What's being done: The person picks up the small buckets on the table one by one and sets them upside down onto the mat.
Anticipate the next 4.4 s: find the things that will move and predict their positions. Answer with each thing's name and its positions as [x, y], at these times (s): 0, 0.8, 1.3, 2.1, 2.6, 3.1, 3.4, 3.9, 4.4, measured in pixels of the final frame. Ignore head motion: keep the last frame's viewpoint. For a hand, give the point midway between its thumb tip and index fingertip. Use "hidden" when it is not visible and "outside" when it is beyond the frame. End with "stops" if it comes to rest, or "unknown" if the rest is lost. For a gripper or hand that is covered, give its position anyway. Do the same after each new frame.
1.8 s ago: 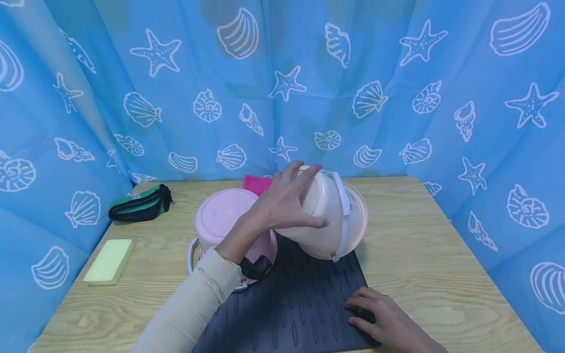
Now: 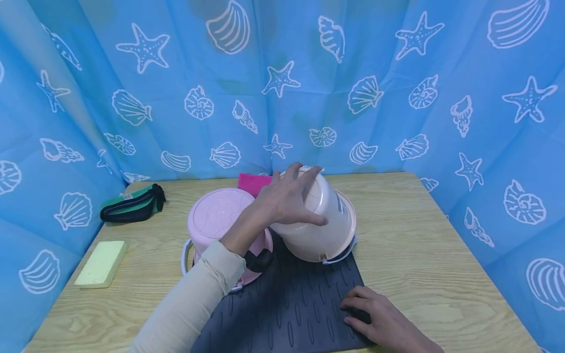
left hand: [326, 192] [326, 193] [329, 192] [334, 193] [337, 194] [341, 194] [343, 195] [345, 197] [348, 199]

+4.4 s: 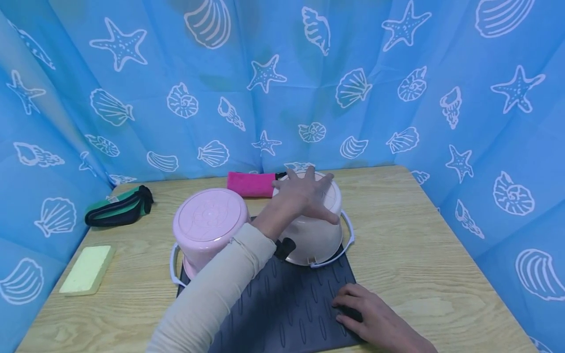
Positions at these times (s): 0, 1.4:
left hand: [337, 195] [306, 249]

